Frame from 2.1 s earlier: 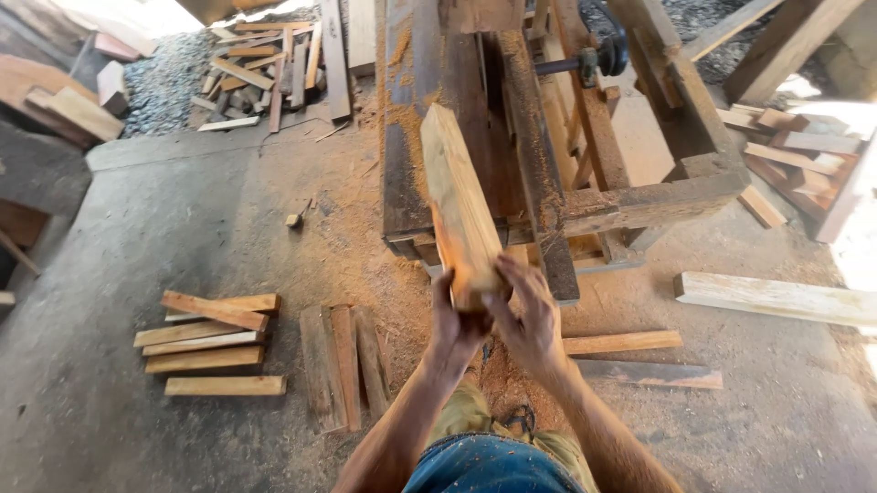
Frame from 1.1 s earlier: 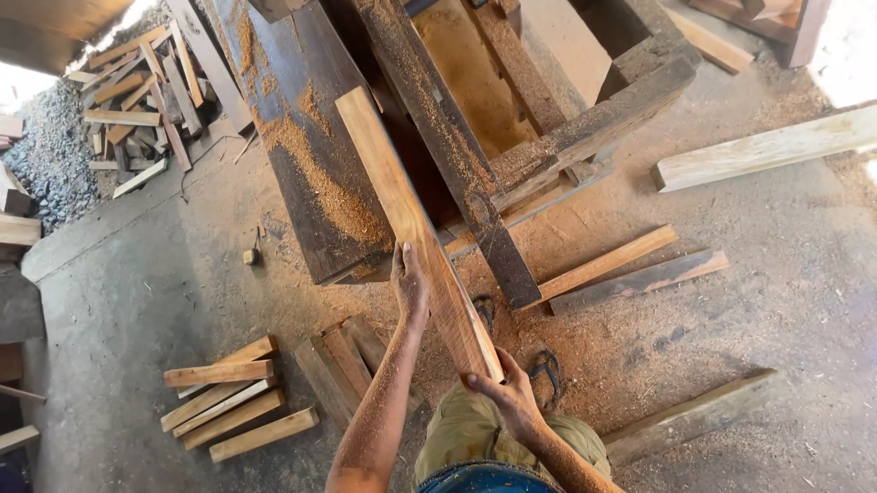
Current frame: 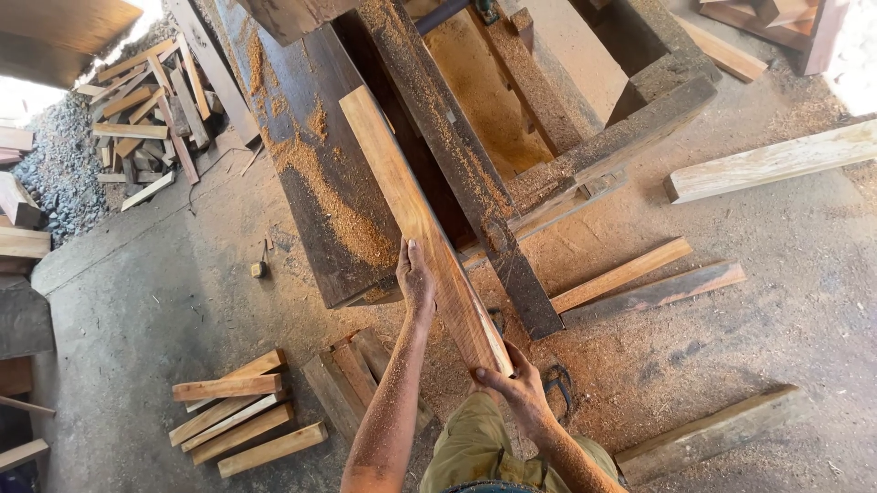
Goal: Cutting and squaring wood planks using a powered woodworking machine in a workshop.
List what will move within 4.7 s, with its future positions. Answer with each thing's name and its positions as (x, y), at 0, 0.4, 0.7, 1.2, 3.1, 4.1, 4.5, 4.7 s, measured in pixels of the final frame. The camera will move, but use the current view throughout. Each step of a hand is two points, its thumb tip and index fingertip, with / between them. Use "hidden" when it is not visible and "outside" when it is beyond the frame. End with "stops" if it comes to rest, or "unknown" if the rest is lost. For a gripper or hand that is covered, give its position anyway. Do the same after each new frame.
thick wooden plank: (422, 230) (419, 224) (415, 218) (411, 207) (498, 317) (488, 301) (474, 262) (465, 252)
left hand: (413, 245)/(408, 234) (408, 236)/(402, 228) (406, 232)/(399, 222) (400, 219)/(395, 211) (520, 399)/(486, 349) (455, 289)/(474, 274) (445, 234)/(446, 226) (440, 214)/(430, 206)
right hand: (483, 374)/(497, 344) (477, 367)/(494, 339) (469, 362)/(486, 335) (463, 342)/(478, 317) (580, 412)/(563, 417) (577, 471)/(571, 432) (557, 415)/(557, 398) (548, 397)/(548, 380)

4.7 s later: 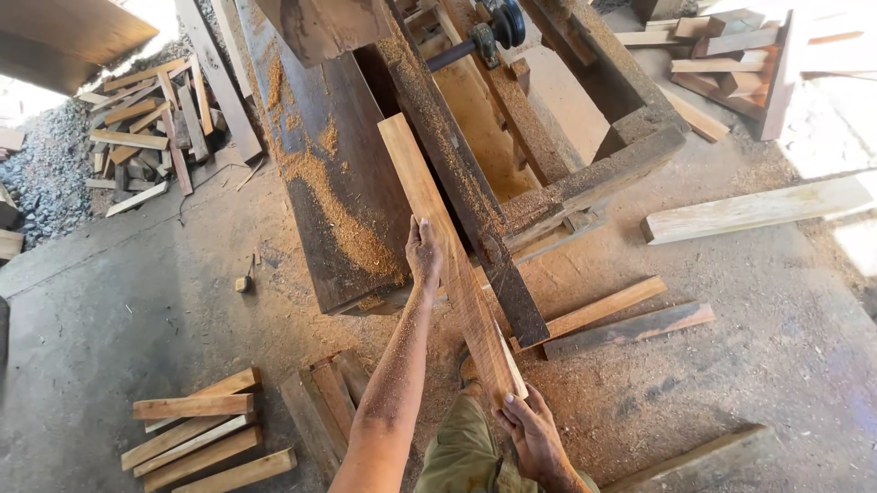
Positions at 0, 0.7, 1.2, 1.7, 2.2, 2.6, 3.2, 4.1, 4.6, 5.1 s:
thick wooden plank: (447, 256) (444, 240) (443, 234) (439, 226) (436, 221) (435, 214) (426, 206) (429, 191) (421, 180) (417, 172)
left hand: (427, 221)/(418, 215) (419, 205)/(411, 198) (420, 198)/(413, 192) (414, 193)/(407, 185) (413, 187)/(402, 183) (410, 185)/(400, 179) (402, 177)/(393, 173) (405, 162)/(401, 160) (427, 203)/(430, 204) (421, 195)/(413, 196)
right hand: (513, 394)/(516, 383) (505, 379)/(508, 363) (500, 373)/(503, 358) (498, 366)/(498, 352) (493, 364)/(496, 354) (493, 361)/(498, 342) (484, 363)/(494, 345) (482, 323)/(480, 312) (474, 305)/(483, 293) (468, 310)/(475, 295)

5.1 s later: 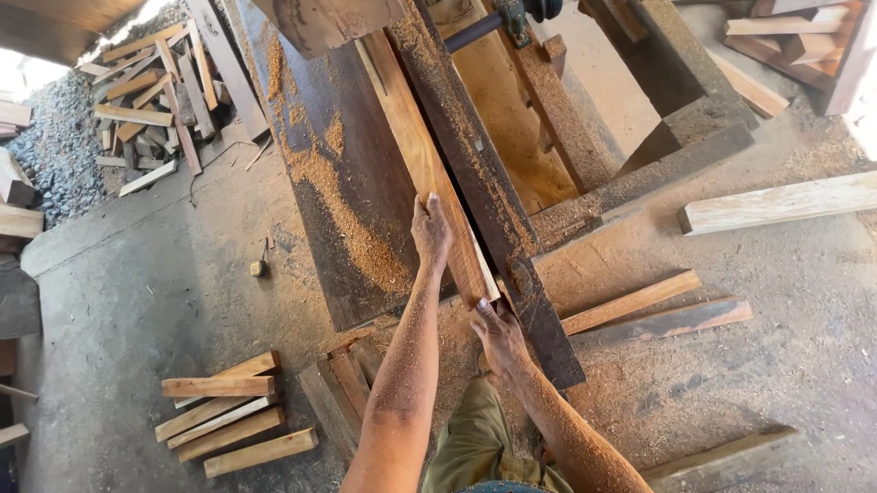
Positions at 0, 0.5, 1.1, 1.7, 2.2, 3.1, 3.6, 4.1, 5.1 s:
thick wooden plank: (425, 164) (418, 156) (417, 149) (420, 146) (429, 121) (439, 128) (412, 124) (402, 126) (404, 127)
left hand: (431, 194)/(422, 191) (429, 185)/(416, 187) (425, 174)/(414, 175) (422, 165)/(413, 166) (431, 204)/(432, 200) (449, 204)/(438, 193) (431, 202)/(421, 191) (427, 197)/(423, 185) (427, 191)/(421, 179)
right hand: (483, 314)/(491, 294) (472, 324)/(480, 282) (475, 282)/(465, 241) (470, 277)/(461, 232) (471, 257)/(455, 217) (483, 235)/(467, 206) (482, 227)/(456, 203) (483, 225)/(451, 200) (484, 214)/(448, 196)

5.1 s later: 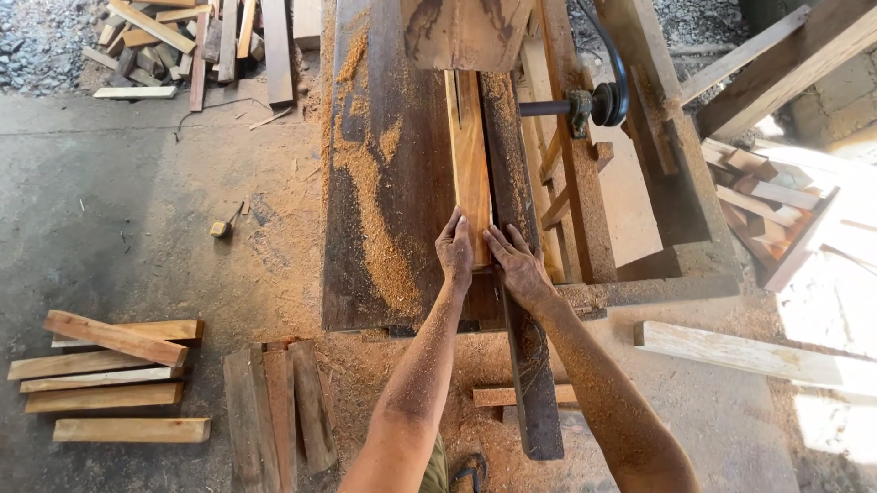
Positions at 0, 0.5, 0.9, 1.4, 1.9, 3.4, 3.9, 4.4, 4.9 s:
thick wooden plank: (469, 153) (478, 156) (482, 160) (492, 152) (492, 158) (489, 158) (492, 148) stops
left hand: (462, 218)/(458, 205) (465, 216)/(461, 203) (467, 216)/(464, 203) (473, 214)/(469, 200) (474, 212)/(470, 199) (475, 201)/(472, 189) (476, 199)/(473, 187) (477, 194)/(473, 181) (480, 238)/(483, 217)
right hand: (510, 260)/(485, 231) (511, 260)/(488, 229) (504, 262)/(497, 228) (509, 258)/(499, 230) (511, 259)/(498, 230) (512, 250)/(501, 220) (512, 245)/(501, 218) (511, 239)/(502, 211) (504, 236)/(504, 205)

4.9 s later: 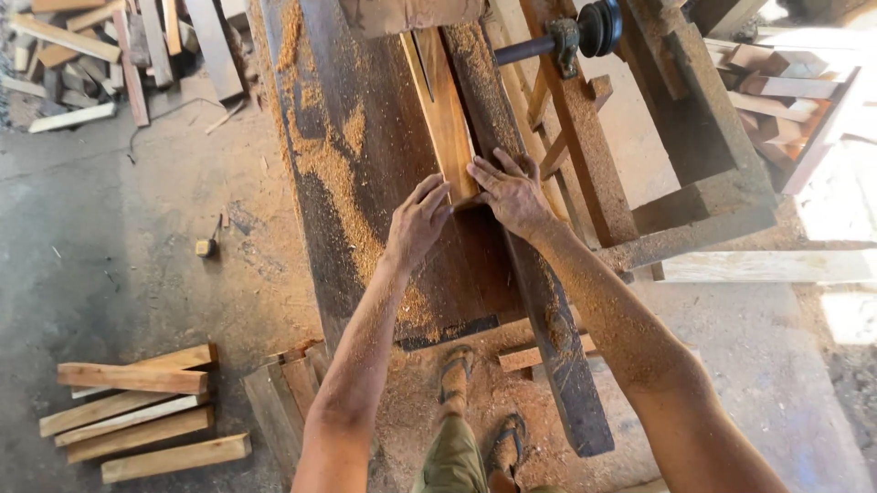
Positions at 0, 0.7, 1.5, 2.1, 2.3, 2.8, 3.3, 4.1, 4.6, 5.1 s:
thick wooden plank: (440, 104) (438, 101) (405, 106) (415, 104) (423, 109) (429, 114) (432, 113) (437, 112) (437, 107) (436, 105)
left hand: (449, 207)/(448, 184) (451, 199)/(448, 177) (442, 186)/(449, 166) (447, 184)/(446, 162) (447, 183)/(446, 162) (445, 176)/(441, 156) (446, 174)/(441, 153) (445, 169)/(441, 147) stops
right hand: (475, 199)/(469, 165) (478, 190)/(466, 157) (480, 178)/(465, 146) (477, 172)/(461, 140) (476, 171)/(461, 139) (473, 163)/(461, 135) (470, 161)/(459, 132) (471, 155)/(459, 126) stops

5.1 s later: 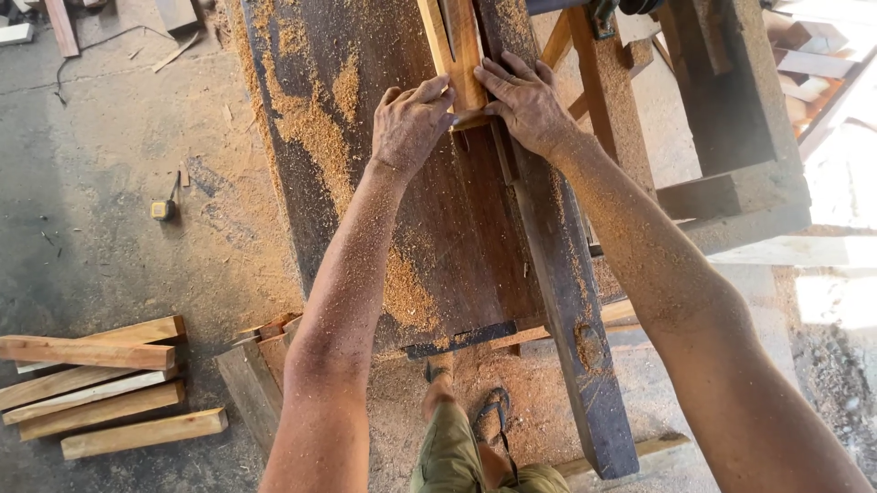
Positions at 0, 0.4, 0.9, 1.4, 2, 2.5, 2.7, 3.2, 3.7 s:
thick wooden plank: (458, 49) (457, 45) (461, 42) (459, 24) outside outside outside outside outside
thin wooden offcut strip: hidden hidden hidden hidden outside outside outside (285, 3) (275, 151)
left hand: (453, 122)/(452, 95) (453, 116)/(451, 90) (454, 105)/(452, 79) (453, 95)/(452, 71) (406, 75)/(342, 10) (368, 122)/(314, 92) (373, 144)/(320, 113) (356, 166)/(297, 138) (298, 273)/(306, 287)
right hand: (487, 109)/(476, 71) (486, 101)/(476, 64) (486, 93)/(478, 52) (487, 85)/(477, 43) (485, 69)/(489, 23) (496, 88)/(503, 50) (511, 77)/(518, 54) (638, 124)/(651, 138) (376, 362)/(397, 363)

